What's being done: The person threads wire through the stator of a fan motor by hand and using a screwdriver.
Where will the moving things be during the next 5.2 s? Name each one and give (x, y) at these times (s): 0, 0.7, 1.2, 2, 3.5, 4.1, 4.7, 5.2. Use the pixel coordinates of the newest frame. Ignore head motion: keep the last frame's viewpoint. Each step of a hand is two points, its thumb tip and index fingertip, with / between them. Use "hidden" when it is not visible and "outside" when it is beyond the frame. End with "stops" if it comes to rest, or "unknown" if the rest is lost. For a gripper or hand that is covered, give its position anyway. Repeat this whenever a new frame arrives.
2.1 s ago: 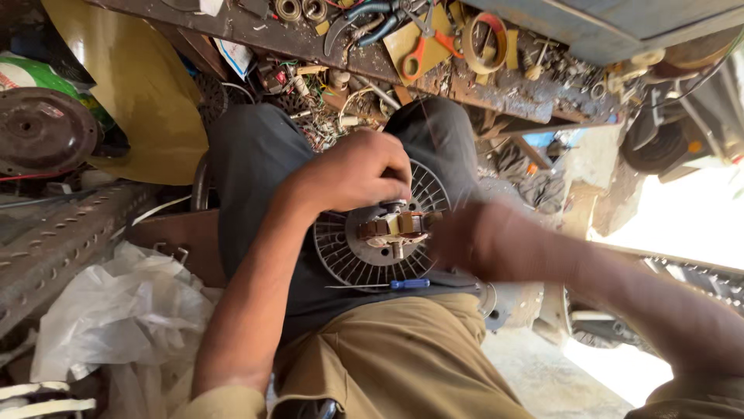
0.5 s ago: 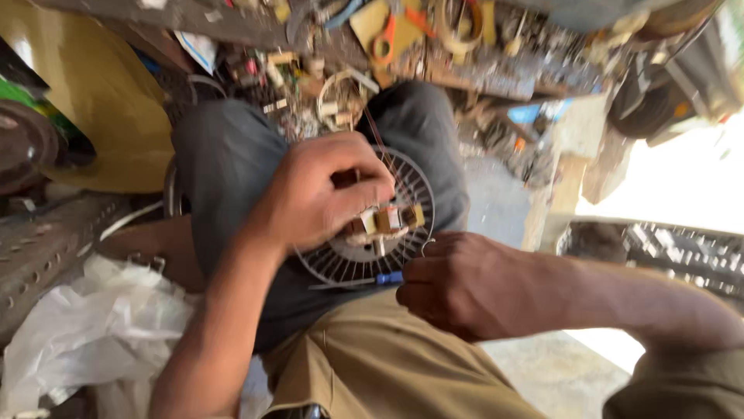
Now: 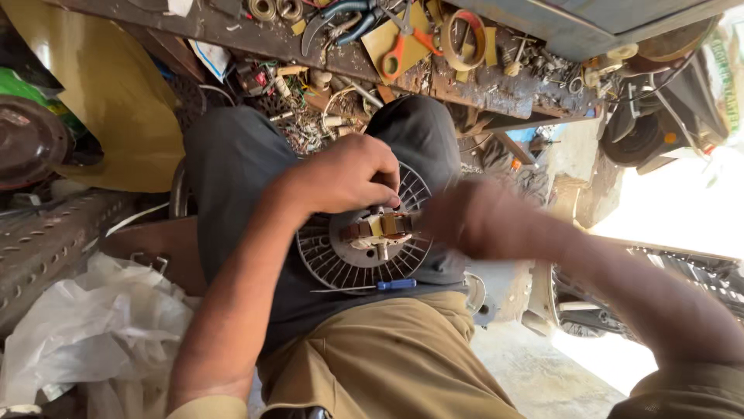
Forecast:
thin copper wire: (416, 215) (442, 189) (441, 172) (395, 188) (408, 150) (407, 170) (404, 166) (434, 145)
left hand: (401, 202)/(392, 189) (430, 229)/(420, 220) (411, 194)/(401, 186) (401, 195)/(394, 184) (393, 221)/(385, 218) (396, 240)/(389, 231) (421, 259)/(415, 247) (405, 253)/(410, 241)
right hand: (426, 228)/(438, 225) (453, 172)/(453, 177) (443, 170)/(444, 172) (420, 270)/(429, 264) (419, 131)/(420, 128) (402, 158)/(398, 162) (404, 168)/(410, 170) (425, 250)/(421, 244)

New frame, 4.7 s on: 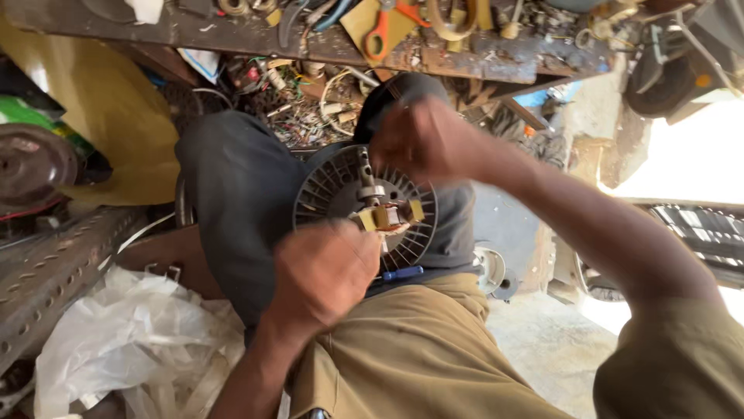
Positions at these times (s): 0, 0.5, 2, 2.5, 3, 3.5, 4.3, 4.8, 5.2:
thin copper wire: (374, 169) (403, 143) (390, 215) (390, 215) (390, 215) (381, 212) (394, 213) (409, 227) (387, 192)
left hand: (399, 262)/(391, 251) (388, 255)/(391, 243) (423, 270)/(408, 189) (430, 264)/(427, 224) (420, 273)/(385, 191) (356, 213)/(345, 200) (379, 257)/(378, 249) (397, 205)/(385, 195) (378, 252)/(369, 248)
right hand: (382, 168)/(389, 170) (408, 250)/(404, 244) (415, 146)/(418, 126) (417, 143)/(419, 128) (430, 154)/(432, 132) (389, 207)/(372, 206) (424, 299)/(427, 291) (422, 246)/(425, 243) (381, 179)/(379, 177)

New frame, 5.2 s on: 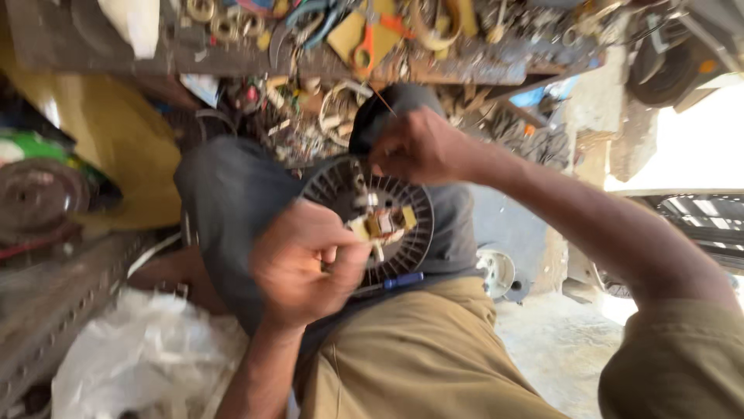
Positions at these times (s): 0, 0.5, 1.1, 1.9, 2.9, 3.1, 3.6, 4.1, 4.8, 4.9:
thin copper wire: (377, 177) (391, 138) (380, 130) (379, 164) (393, 148) (372, 168) (367, 185) (401, 181) (365, 199) (362, 182)
left hand: (369, 234)/(360, 230) (382, 275)/(384, 257) (386, 260)/(378, 253) (381, 221)/(365, 211) (366, 263)/(378, 242) (373, 224)/(360, 219) (373, 254)/(370, 245) (374, 258)/(376, 243) (379, 272)/(376, 261) (366, 252)/(360, 248)
right hand: (372, 166)/(372, 164) (397, 218)/(397, 218) (379, 200)/(382, 199) (384, 145)/(385, 145) (395, 242)/(393, 236) (377, 149)/(378, 143) (380, 184)/(374, 184) (409, 247)/(411, 245) (380, 194)/(381, 194) (367, 165)/(368, 164)

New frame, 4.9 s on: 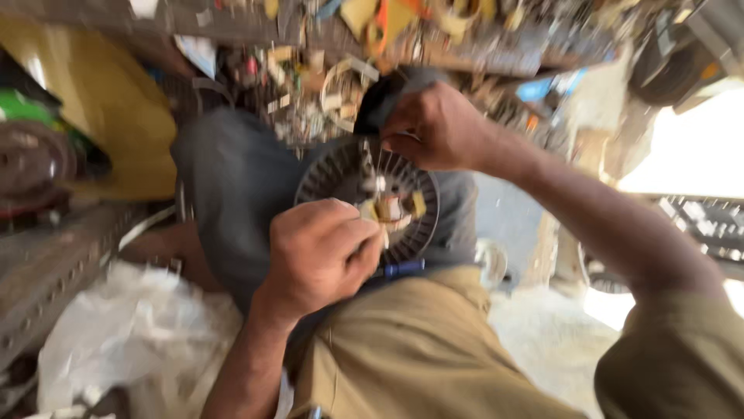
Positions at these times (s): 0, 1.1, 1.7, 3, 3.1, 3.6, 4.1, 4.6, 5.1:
thin copper wire: (380, 161) (415, 125) (390, 162) (394, 142) (402, 136) (402, 255) (440, 164) (387, 155) (381, 173)
left hand: (381, 231)/(376, 227) (399, 251)/(404, 238) (399, 246)/(395, 235) (395, 240)/(385, 235) (385, 228)/(373, 226) (383, 201)/(378, 195) (411, 190)/(394, 182) (392, 202)/(376, 198) (406, 255)/(393, 246)
right hand: (383, 145)/(383, 145) (412, 226)/(398, 224) (400, 148)/(402, 146) (401, 113)/(398, 109) (411, 109)/(408, 105) (423, 317)/(417, 302) (446, 159)/(447, 159) (402, 137)/(397, 142) (394, 184)/(406, 184)

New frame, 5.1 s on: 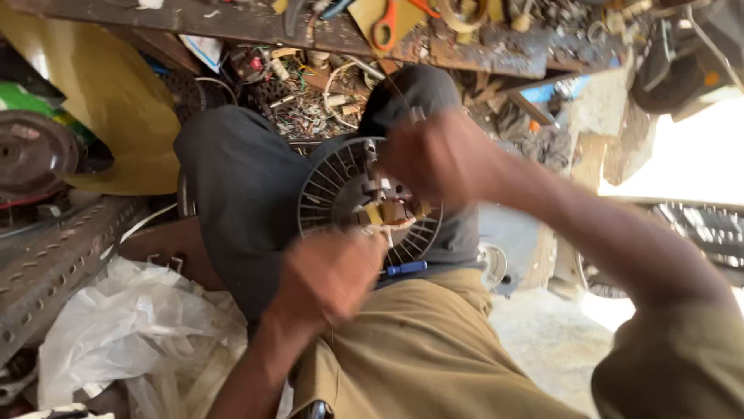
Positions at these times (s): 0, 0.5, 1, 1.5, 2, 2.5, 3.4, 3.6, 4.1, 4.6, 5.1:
thin copper wire: (381, 172) (390, 156) (402, 217) (415, 165) (399, 141) (387, 155) (404, 190) (386, 219) (401, 193) (429, 155) (384, 140)
left hand: (405, 257)/(392, 247) (395, 226)/(392, 214) (393, 185)/(390, 175) (400, 177)/(387, 169) (379, 192)/(369, 189) (390, 239)/(386, 231) (392, 187)/(377, 177) (365, 214)/(367, 204) (394, 178)/(386, 167) (403, 168)/(389, 163) (375, 202)/(359, 200)
right hand: (394, 184)/(406, 184) (427, 261)/(435, 257) (432, 258)/(429, 257) (425, 171)/(424, 175) (403, 133)/(404, 136) (396, 151)/(387, 152) (414, 187)/(417, 193) (418, 270)/(409, 262) (428, 248)/(417, 246) (429, 165)/(426, 163) (391, 122)/(386, 121)

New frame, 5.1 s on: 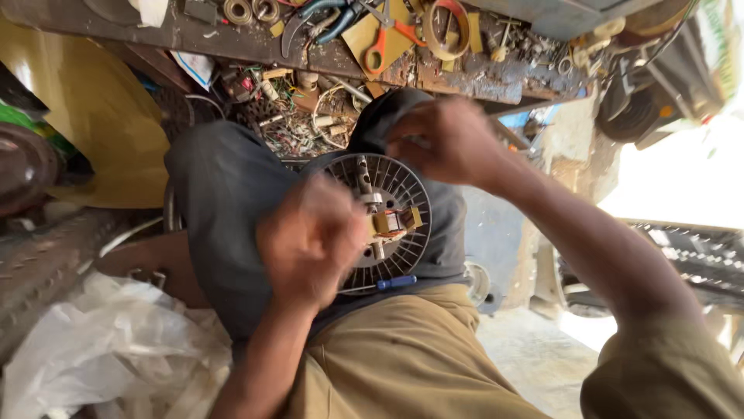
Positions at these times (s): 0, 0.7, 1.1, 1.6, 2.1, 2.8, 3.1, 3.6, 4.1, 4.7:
thin copper wire: (388, 161) (415, 146) (413, 127) (395, 204) (401, 225) (419, 196) (397, 161) (407, 231) (387, 192) (413, 128)
left hand: (382, 216)/(367, 214) (399, 194)/(382, 192) (397, 268)/(402, 254) (386, 206)/(385, 197) (394, 207)/(385, 197) (420, 273)/(413, 264) (385, 242)/(377, 236) (388, 192)/(381, 188) (393, 264)/(391, 260) (387, 266)/(387, 251)
right hand: (395, 144)/(390, 142) (424, 150)/(423, 151) (401, 203)/(395, 205) (417, 281)/(414, 277) (424, 261)/(422, 259) (428, 180)/(437, 174) (403, 135)/(404, 130) (430, 253)/(417, 244) (385, 195)/(386, 196) (409, 197)/(400, 206)

